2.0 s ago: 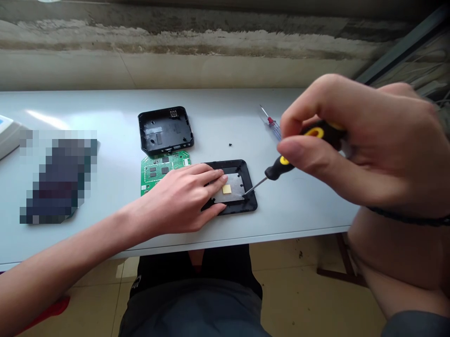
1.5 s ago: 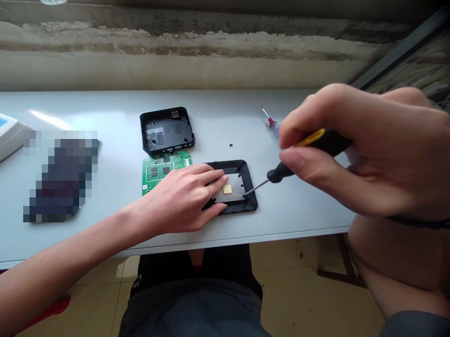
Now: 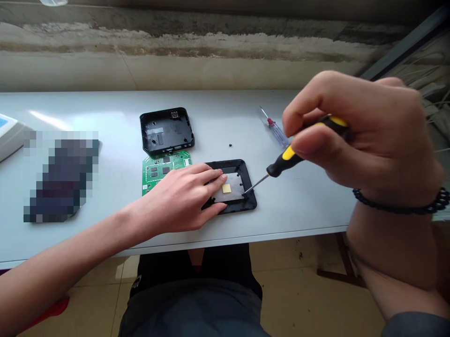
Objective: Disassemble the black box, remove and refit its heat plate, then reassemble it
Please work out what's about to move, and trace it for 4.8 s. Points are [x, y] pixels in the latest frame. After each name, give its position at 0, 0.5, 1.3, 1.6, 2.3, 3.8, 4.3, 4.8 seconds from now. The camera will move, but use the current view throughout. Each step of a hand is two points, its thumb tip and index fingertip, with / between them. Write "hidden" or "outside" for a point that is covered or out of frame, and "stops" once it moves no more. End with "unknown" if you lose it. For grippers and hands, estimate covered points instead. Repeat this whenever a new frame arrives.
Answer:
black and yellow screwdriver: [295, 154] [291, 153] [295, 151] [297, 149] [301, 151] [338, 93] [272, 149] [255, 162]
small black screw: [242, 195] [242, 195] [242, 195] [242, 195] [246, 192] [223, 145] stops
left hand: [225, 202]/[226, 180] [224, 202]/[225, 180] [225, 201]/[225, 182] [231, 197]/[230, 184] [245, 197]/[240, 202] [212, 128]/[220, 125] [201, 166]/[212, 171] [216, 204]/[218, 176]
right hand: [281, 138]/[297, 140] [272, 150]/[293, 144] [278, 142]/[294, 144] [271, 159]/[292, 150] [274, 159]/[288, 141] [372, 31]/[355, 80] [267, 124]/[276, 145] [253, 139]/[265, 155]

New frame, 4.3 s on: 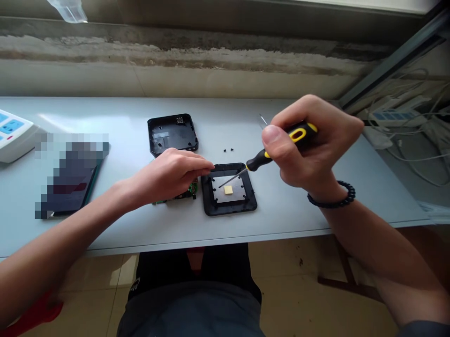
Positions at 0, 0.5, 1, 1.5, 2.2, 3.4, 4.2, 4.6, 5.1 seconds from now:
black and yellow screwdriver: [271, 153] [256, 164] [255, 165] [247, 154] [235, 146] [230, 153] [233, 148] [228, 161] [227, 155]
left hand: [205, 168]/[215, 173] [219, 204]/[220, 178] [220, 205]/[219, 184] [220, 207]/[219, 184] [218, 206]/[219, 182] [225, 208]/[221, 180] [215, 210]/[215, 188] [216, 210]/[220, 187] [216, 209]/[221, 187]
right hand: [266, 130]/[275, 148] [255, 143]/[264, 157] [255, 143]/[263, 157] [241, 133]/[253, 147] [212, 163]/[249, 150] [207, 157]/[243, 152] [219, 158]/[242, 154] [222, 167]/[241, 171] [226, 157]/[228, 157]

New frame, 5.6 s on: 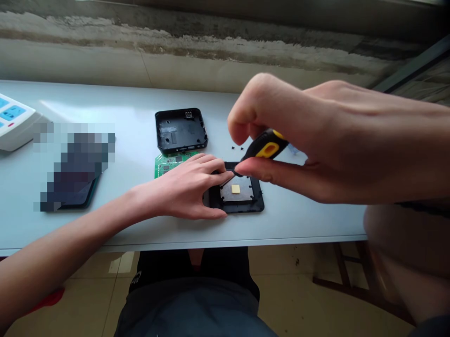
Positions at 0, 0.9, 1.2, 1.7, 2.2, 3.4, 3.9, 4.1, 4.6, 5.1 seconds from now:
black and yellow screwdriver: [255, 154] [253, 158] [256, 148] [256, 146] [256, 155] [256, 158] [248, 164] [252, 156] [250, 152] [261, 145]
right hand: [241, 155]/[235, 148] [242, 161]/[231, 154] [235, 128]/[228, 128] [234, 137]/[234, 139] [246, 154]/[232, 146] [254, 150]/[232, 151] [235, 139]/[230, 138] [253, 153]/[227, 140] [228, 159]/[211, 133] [230, 147]/[245, 146]

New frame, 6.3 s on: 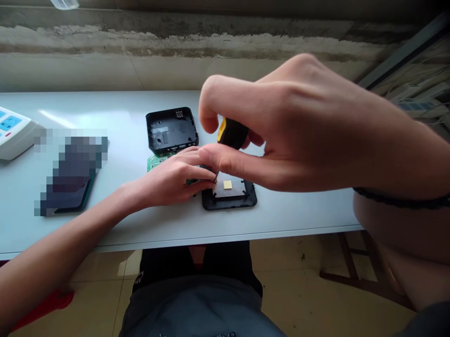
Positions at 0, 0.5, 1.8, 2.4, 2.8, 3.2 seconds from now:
black and yellow screwdriver: [229, 140] [232, 141] [290, 90] [292, 92] [282, 99] [279, 104]
small black screw: [214, 183] [214, 180] [228, 140] stops
left hand: [214, 182]/[215, 188] [211, 179]/[213, 188] [228, 140]/[231, 147] unknown
right hand: [197, 153]/[215, 134] [222, 146]/[213, 130] [312, 48]/[300, 79] [308, 46]/[309, 78] [295, 78]/[309, 85] [284, 84]/[300, 90]

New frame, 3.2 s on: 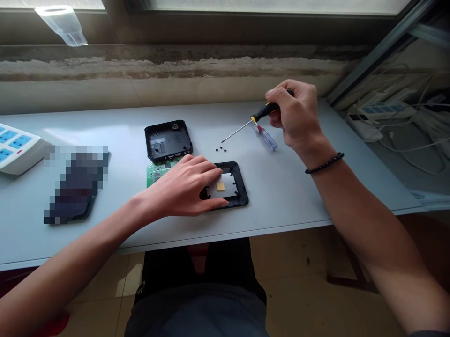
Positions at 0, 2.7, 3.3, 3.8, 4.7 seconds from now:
black and yellow screwdriver: [259, 115] [275, 136] [266, 134] stops
right hand: [262, 98]/[276, 103] [268, 133]/[277, 135] [248, 126]/[255, 129] [230, 198]/[223, 180] [235, 195]/[238, 184]

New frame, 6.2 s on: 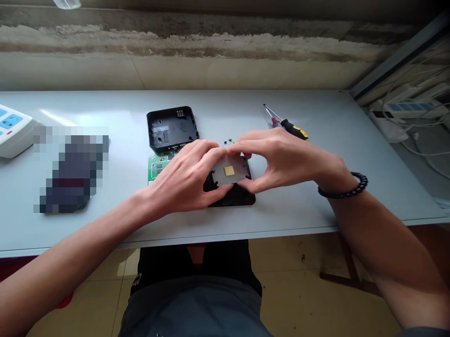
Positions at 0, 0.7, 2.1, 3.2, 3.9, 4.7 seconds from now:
metal heat plate with yellow pad: [229, 170] [228, 159] [225, 154] [220, 147] stops
left hand: [228, 180]/[229, 158] [228, 172]/[221, 145] [216, 165]/[217, 137] [214, 156]/[209, 135] [210, 153]/[209, 136] [213, 152]/[207, 133]
right hand: [243, 178]/[239, 169] [239, 169]/[232, 154] [237, 162]/[224, 140] [233, 157]/[228, 133] [231, 152]/[227, 131] [232, 152]/[229, 131]

